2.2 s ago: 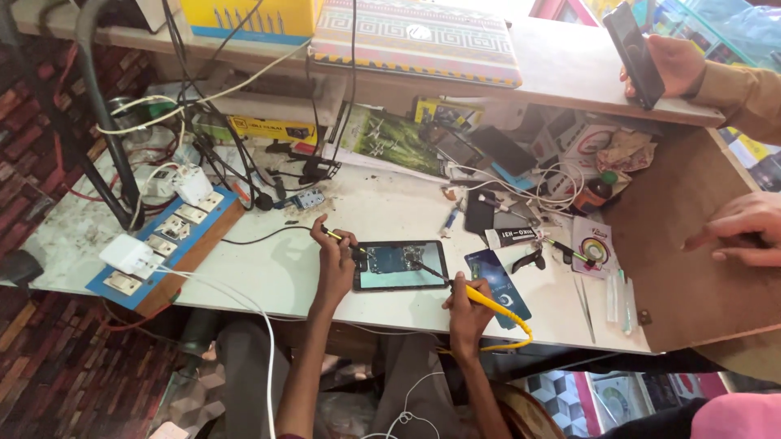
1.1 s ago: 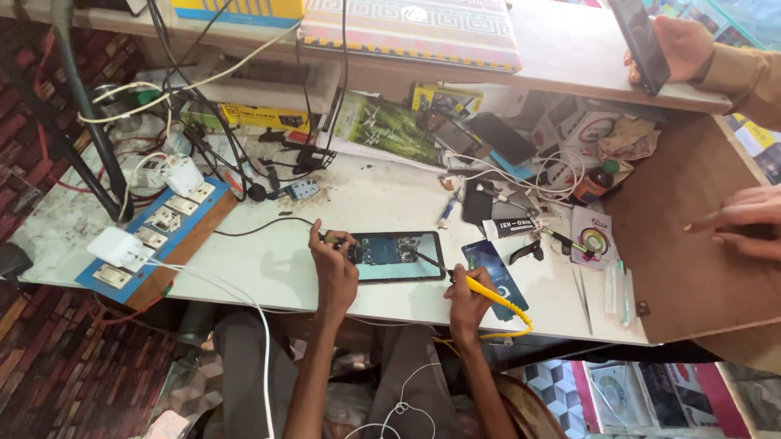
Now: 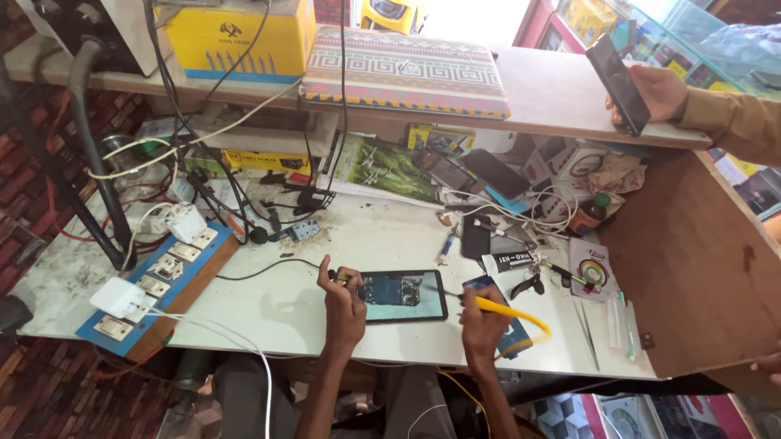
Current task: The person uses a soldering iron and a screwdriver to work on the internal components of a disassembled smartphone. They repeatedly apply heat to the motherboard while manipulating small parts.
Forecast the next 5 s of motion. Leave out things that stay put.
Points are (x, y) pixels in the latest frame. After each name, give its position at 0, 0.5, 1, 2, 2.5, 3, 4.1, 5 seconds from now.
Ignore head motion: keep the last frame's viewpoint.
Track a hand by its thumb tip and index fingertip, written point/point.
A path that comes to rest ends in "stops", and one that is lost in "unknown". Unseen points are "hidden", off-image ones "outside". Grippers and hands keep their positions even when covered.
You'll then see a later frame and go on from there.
black and green screwdriver: (340, 278) (336, 281) (333, 284) (319, 286) stops
left hand: (352, 284)/(328, 257) (349, 281)/(330, 257) (346, 280)/(329, 264) (338, 280)/(323, 273) stops

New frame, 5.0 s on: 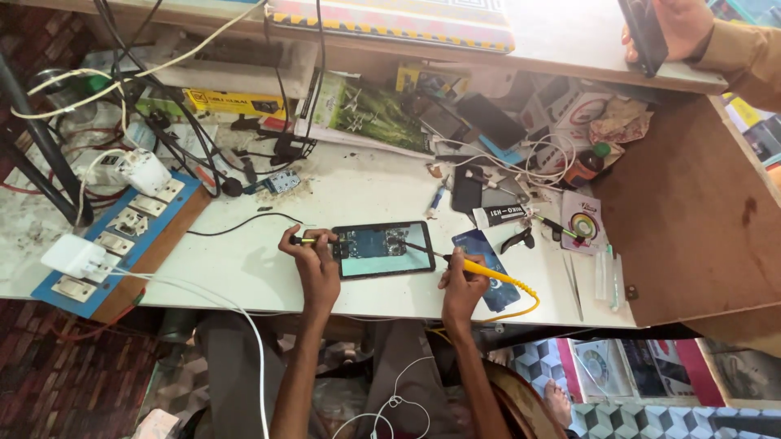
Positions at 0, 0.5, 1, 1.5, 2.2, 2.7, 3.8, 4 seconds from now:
yellow soldering iron: (475, 268) (472, 269) (494, 281) (475, 238) (459, 257) (490, 284) (466, 302) (480, 290)
black and green screwdriver: (305, 240) (307, 241) (330, 240) (330, 239) (327, 238) (319, 242) hidden hidden
large black smartphone: (383, 250) (381, 249) (401, 257) (401, 258) (394, 265) stops
blue phone motherboard: (376, 243) (374, 244) (394, 254) (397, 251) (395, 259) stops
left hand: (323, 234)/(306, 227) (323, 237)/(312, 238) (340, 239)/(329, 236) (343, 238)/(331, 237) (343, 239)/(330, 236) (331, 240)/(330, 241) (462, 312)/(470, 296) (488, 305)/(492, 291)
right hand: (457, 251)/(455, 262) (458, 252)/(456, 265) (477, 262)/(475, 276) (466, 230)/(466, 219) (448, 242)/(444, 232) (672, 216)/(664, 192) (735, 231)/(722, 203) (736, 225)/(721, 202)

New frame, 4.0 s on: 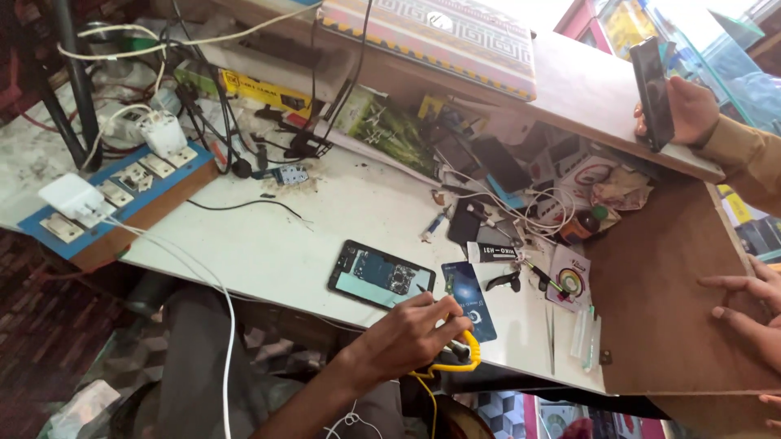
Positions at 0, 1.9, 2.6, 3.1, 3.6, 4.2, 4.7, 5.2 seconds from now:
yellow soldering iron: (456, 320) (461, 310) (448, 292) (445, 317) (493, 305) (485, 330) (480, 328) (478, 332)
left hand: (461, 336)/(469, 323) (450, 311)/(455, 301) (464, 304)/(463, 290) (458, 345)/(463, 331) (316, 239)/(338, 246) (319, 232)/(340, 232) (307, 234)/(328, 233) (294, 243)/(312, 245)
right hand: (715, 311)/(704, 286) (692, 297)/(688, 275) (703, 305)/(693, 282) (700, 306)/(694, 283) (491, 283)/(481, 278) (485, 314)/(471, 314) (478, 312)/(467, 313) (475, 315)/(464, 317)

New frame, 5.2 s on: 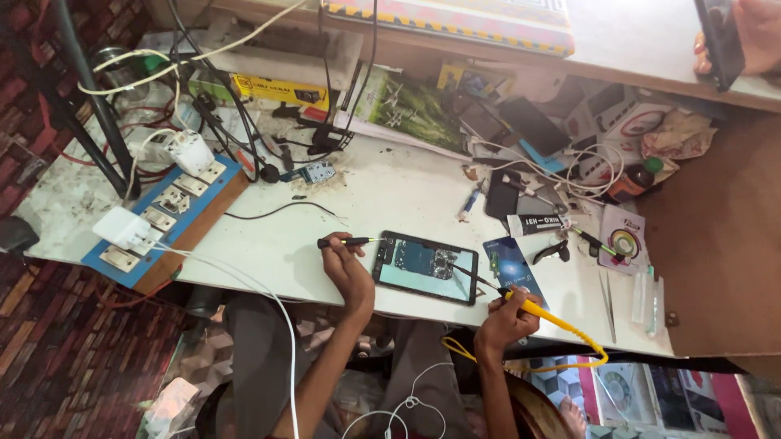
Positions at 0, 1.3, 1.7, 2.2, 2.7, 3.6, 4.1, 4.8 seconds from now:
yellow soldering iron: (528, 306) (510, 310) (500, 310) (534, 314) (527, 308) (529, 294) (527, 294) (523, 291)
black and green screwdriver: (342, 243) (352, 242) (350, 241) (351, 241) (345, 241) (369, 234) (366, 242) (357, 240)
left hand: (332, 239)/(349, 238) (346, 237)/(359, 242) (345, 236)/(358, 241) (343, 235)/(357, 241) (338, 236)/(355, 239) (370, 230)/(379, 236) (368, 239)/(376, 245) (354, 234)/(367, 240)
right hand: (523, 289)/(512, 292) (500, 293)/(493, 297) (487, 296)/(482, 296) (530, 296)/(517, 297) (520, 290)/(512, 292) (521, 277)/(513, 286) (510, 278)/(513, 284) (503, 275)/(506, 280)

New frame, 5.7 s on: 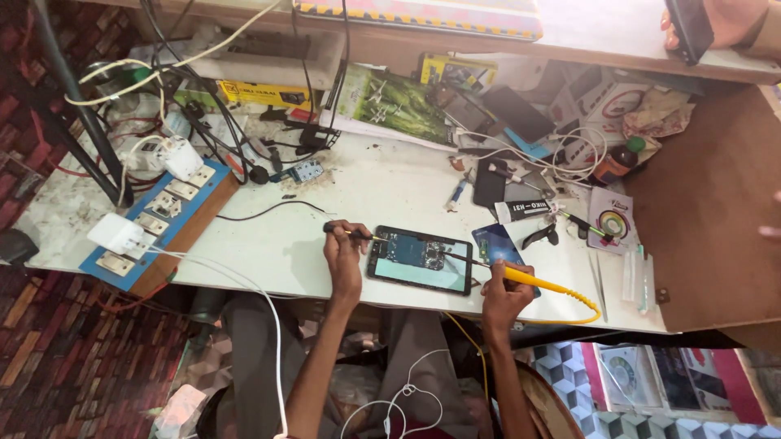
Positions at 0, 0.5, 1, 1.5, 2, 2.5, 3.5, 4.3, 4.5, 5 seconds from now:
left hand: (335, 225)/(352, 231) (352, 222)/(364, 229) (356, 225)/(367, 233) (346, 222)/(360, 227) (346, 223)/(360, 230) (346, 223)/(359, 226) (353, 224)/(365, 231) (358, 229)/(366, 237) (357, 223)/(365, 233) (353, 233)/(361, 241)

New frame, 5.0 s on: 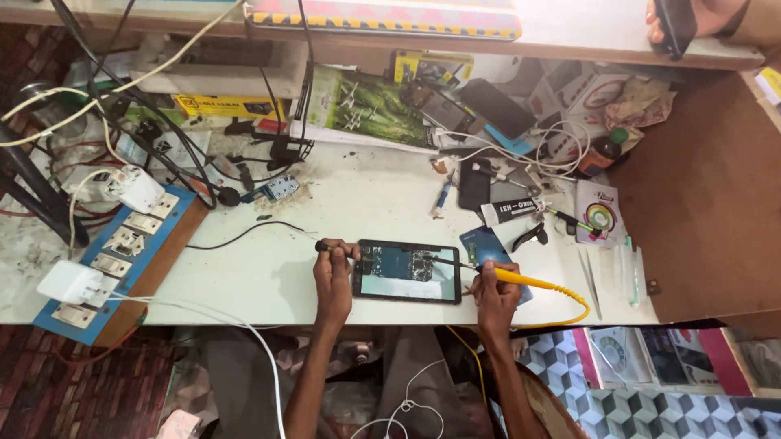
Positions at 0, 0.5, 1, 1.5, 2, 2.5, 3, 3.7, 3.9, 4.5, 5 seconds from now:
left hand: (337, 247)/(346, 254) (321, 239)/(335, 242) (337, 239)/(349, 243) (331, 238)/(344, 242) (329, 239)/(340, 243) (330, 238)/(343, 243) (336, 235)/(348, 241) (344, 240)/(354, 243) (342, 242)/(353, 245) (339, 240)/(350, 248) (339, 243)/(349, 250)
right hand: (489, 264)/(489, 270) (488, 262)/(491, 269) (489, 261)/(492, 267) (485, 260)/(490, 266) (484, 263)/(488, 268) (488, 261)/(492, 267) (488, 259)/(492, 265) (498, 259)/(495, 261) (496, 261)/(493, 260) (508, 257)/(498, 259) (501, 262)/(496, 265)

